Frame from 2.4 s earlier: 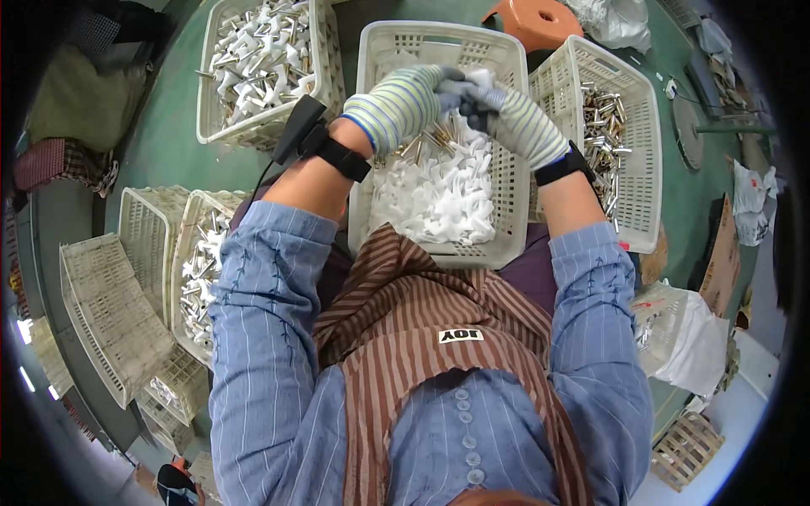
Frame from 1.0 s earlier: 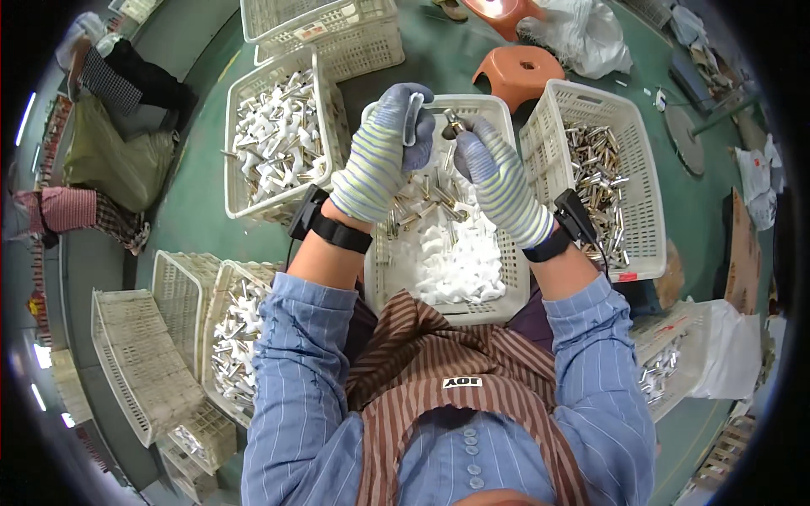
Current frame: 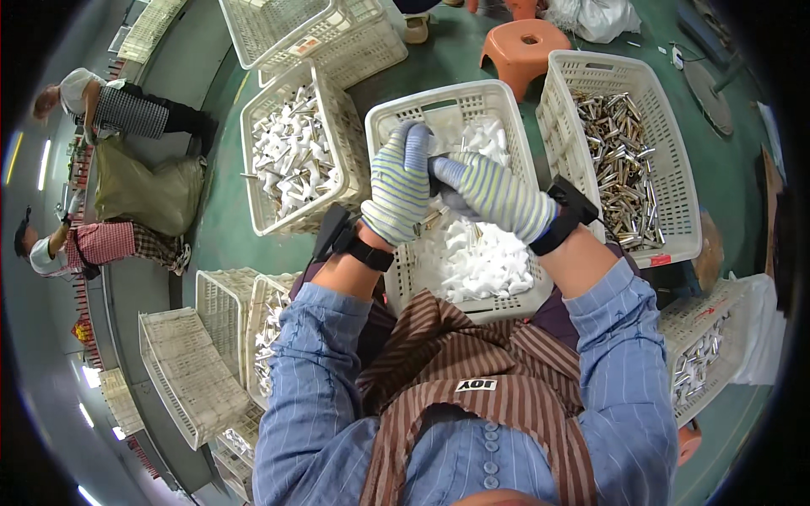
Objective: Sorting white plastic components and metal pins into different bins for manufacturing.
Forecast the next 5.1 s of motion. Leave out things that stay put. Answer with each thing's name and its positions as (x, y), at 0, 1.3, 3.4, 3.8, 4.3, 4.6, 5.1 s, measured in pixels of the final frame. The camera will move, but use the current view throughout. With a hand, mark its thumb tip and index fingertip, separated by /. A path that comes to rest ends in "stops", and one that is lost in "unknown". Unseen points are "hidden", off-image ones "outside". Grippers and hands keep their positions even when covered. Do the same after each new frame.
left hand: (416, 131)/(429, 134) (367, 118)/(378, 121) (439, 266)/(443, 263) (475, 225)/(475, 218) (440, 138)/(444, 149) (452, 158)/(456, 164) (463, 141)/(472, 152)
right hand: (436, 168)/(437, 189) (458, 256)/(464, 250) (481, 219)/(483, 214) (472, 183)/(478, 175) (456, 160)/(461, 149) (483, 154)/(478, 157) (475, 159)/(482, 154)

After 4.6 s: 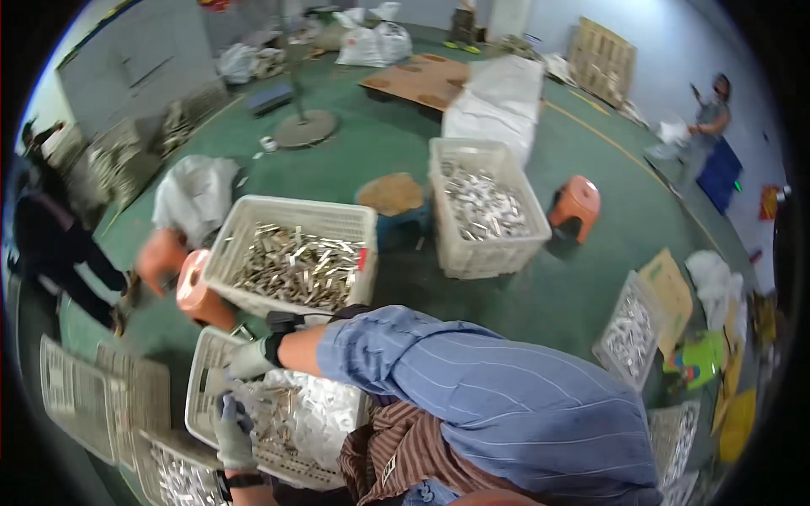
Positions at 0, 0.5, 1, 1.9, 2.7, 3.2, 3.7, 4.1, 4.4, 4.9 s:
white plastic connector: hidden hidden hidden hidden hidden hidden hidden (292, 405) (201, 403) (172, 419)
left hand: (225, 404)/(232, 403) (225, 388)/(236, 386) (198, 397)/(211, 387) (169, 417)/(180, 406) (210, 420)/(217, 416) (191, 505)/(196, 498) (178, 477)/(182, 472) (180, 450)/(184, 444) (199, 418)/(199, 407) (166, 414)/(175, 405)
right hand: (229, 383)/(233, 386) (231, 390)/(234, 382) (210, 396)/(208, 390) (198, 415)/(198, 412) (216, 424)/(235, 430) (258, 387)/(265, 391) (296, 413)/(297, 406) (291, 429)/(294, 425) (200, 399)/(207, 412) (203, 412)/(190, 411)

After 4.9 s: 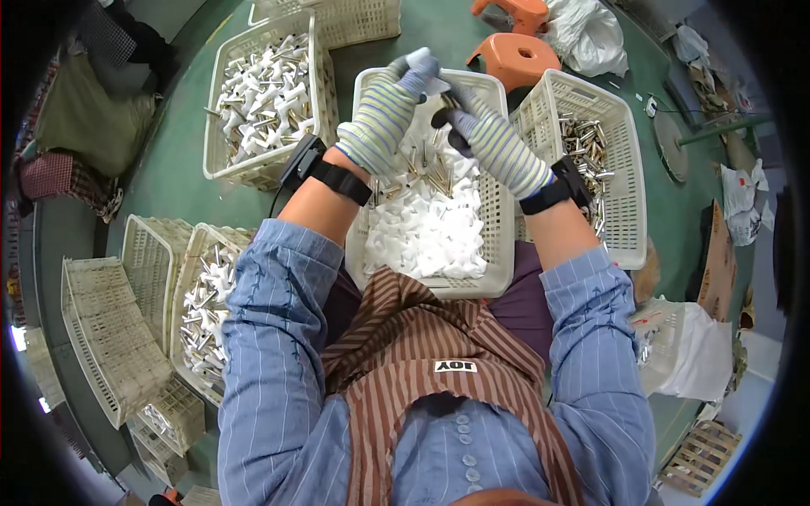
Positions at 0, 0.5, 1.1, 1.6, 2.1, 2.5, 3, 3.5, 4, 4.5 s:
white plastic connector: (421, 66) (423, 72) (434, 87) hidden hidden hidden hidden hidden hidden hidden
shiny metal pins: (451, 100) (447, 86) (438, 104) (437, 138) hidden hidden hidden hidden hidden hidden
white plastic connector: hidden hidden hidden hidden hidden hidden hidden (435, 199) (457, 95) (430, 80)
left hand: (434, 58)/(442, 68) (409, 46)/(433, 69) (419, 76)/(435, 96) (413, 106)/(410, 112) (273, 78)/(284, 81) (311, 62)/(317, 67) (341, 49)/(355, 52) (398, 66)/(408, 75) (457, 74)/(462, 75) (418, 43)/(434, 71)
right hand: (451, 113)/(439, 91) (450, 101)/(444, 88) (438, 119)/(436, 115) (430, 114)/(428, 140) (433, 181)/(429, 178) (424, 200)/(422, 195) (416, 253)/(415, 244) (436, 208)/(439, 206) (461, 107)/(452, 89) (457, 99)/(455, 91)

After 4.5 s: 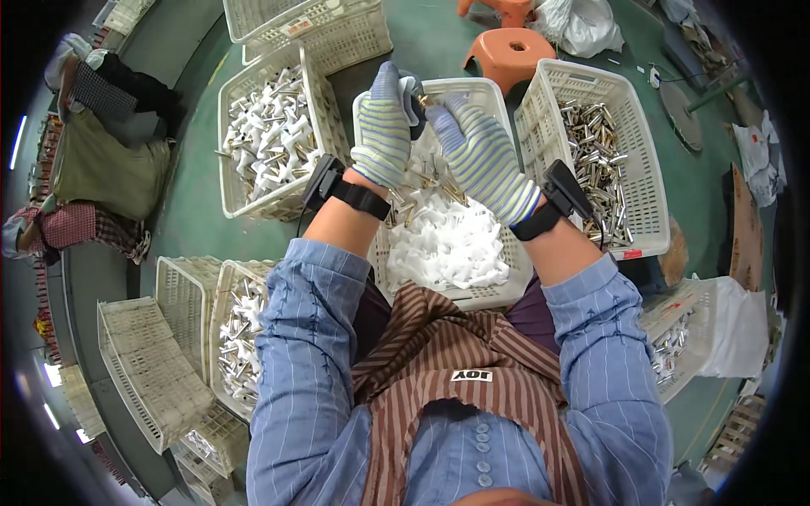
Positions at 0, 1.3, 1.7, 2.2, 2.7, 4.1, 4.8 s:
white plastic connector: (409, 99) (405, 137) (408, 141) hidden hidden hidden hidden
shiny metal pins: (427, 101) hidden (425, 165) hidden hidden hidden hidden
shiny metal pins: hidden hidden hidden hidden hidden (434, 92) (424, 109)
left hand: (389, 65)/(412, 89) (390, 115)/(405, 139) (400, 116)/(416, 147) (264, 124)/(288, 126) (279, 99)/(290, 103) (405, 78)/(422, 84) (409, 74)/(428, 85)
right hand: (436, 115)/(434, 106) (407, 164)/(408, 153) (415, 150)/(420, 182) (453, 162)/(453, 175) (424, 226)/(412, 216) (441, 108)/(439, 94) (433, 122)/(432, 109)

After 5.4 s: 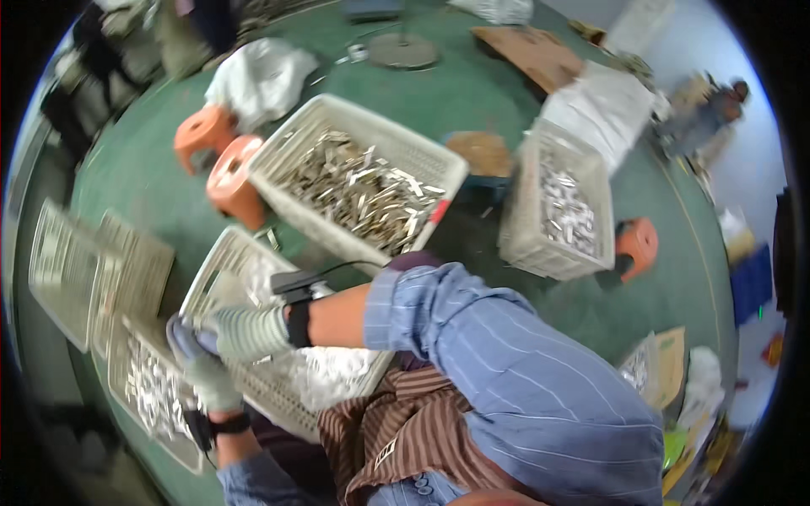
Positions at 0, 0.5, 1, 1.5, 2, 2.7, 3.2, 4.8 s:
shiny metal pins: hidden hidden hidden (251, 305) (170, 330) hidden hidden hidden
left hand: (208, 327)/(186, 313) (217, 320)/(227, 317) (213, 308)/(228, 306) (228, 307)/(240, 304) (155, 344)/(173, 351) (134, 347)/(140, 345) (148, 359)/(157, 339) (224, 309)/(251, 311)
right hand: (220, 344)/(225, 347) (245, 344)/(250, 335) (250, 334)/(246, 327) (246, 322)/(248, 321) (235, 283)/(233, 280) (259, 266)/(258, 272) (305, 331)/(301, 333) (249, 315)/(242, 299)

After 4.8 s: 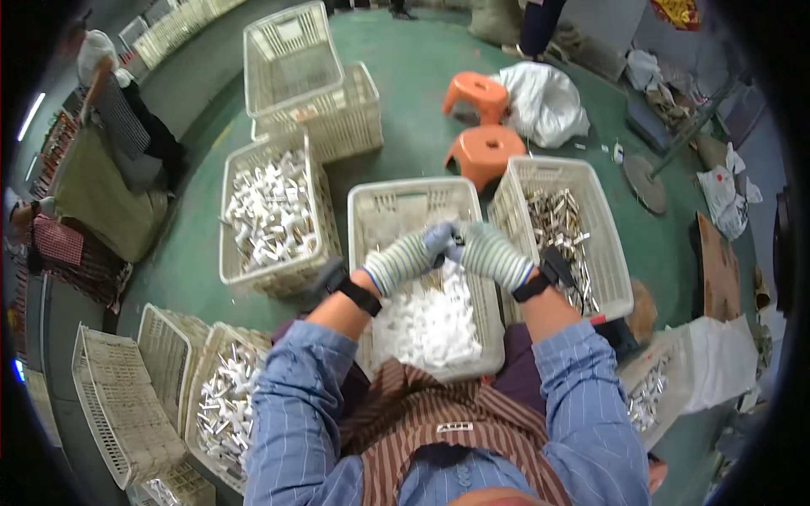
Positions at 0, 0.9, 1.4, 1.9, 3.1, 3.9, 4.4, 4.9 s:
white plastic connector: (452, 239) (423, 206) (421, 197) (423, 205) hidden hidden hidden hidden
left hand: (449, 227)/(455, 247) (425, 186)/(428, 189) (413, 177)/(429, 195) (413, 190)/(427, 200) (416, 205)/(424, 218) (278, 192)/(291, 189) (307, 172)/(316, 177) (314, 173)/(323, 176)
right hand: (445, 247)/(447, 233) (443, 211)/(436, 208) (435, 223)/(431, 210) (425, 233)/(425, 226) (428, 227)/(428, 251) (440, 286)/(435, 288) (380, 295)/(382, 294) (388, 332)/(394, 320)

